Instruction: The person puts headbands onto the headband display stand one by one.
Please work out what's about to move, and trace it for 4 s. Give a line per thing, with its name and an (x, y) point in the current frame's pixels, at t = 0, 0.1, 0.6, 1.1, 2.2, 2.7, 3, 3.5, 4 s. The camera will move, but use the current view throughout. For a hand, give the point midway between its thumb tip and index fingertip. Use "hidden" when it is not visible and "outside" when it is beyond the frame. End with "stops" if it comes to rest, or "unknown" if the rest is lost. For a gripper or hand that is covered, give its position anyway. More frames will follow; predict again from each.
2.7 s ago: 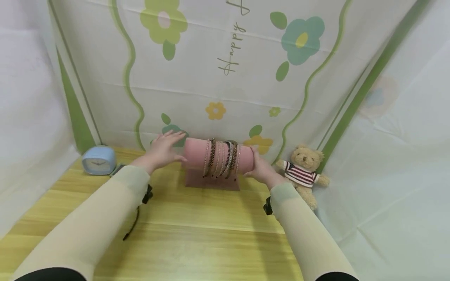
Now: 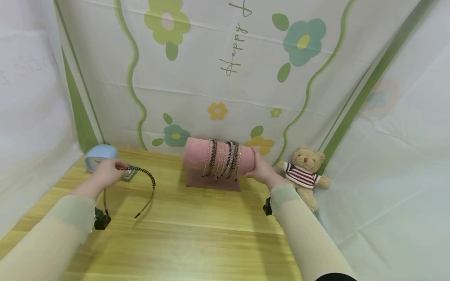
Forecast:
dark toothed headband: (130, 188) (131, 182) (146, 171) (160, 171) (174, 155) (186, 151) (189, 152) (191, 154) (200, 155)
left hand: (126, 171) (126, 166) (141, 157) (159, 162) (171, 142) (185, 137) (190, 138) (196, 142) (202, 143)

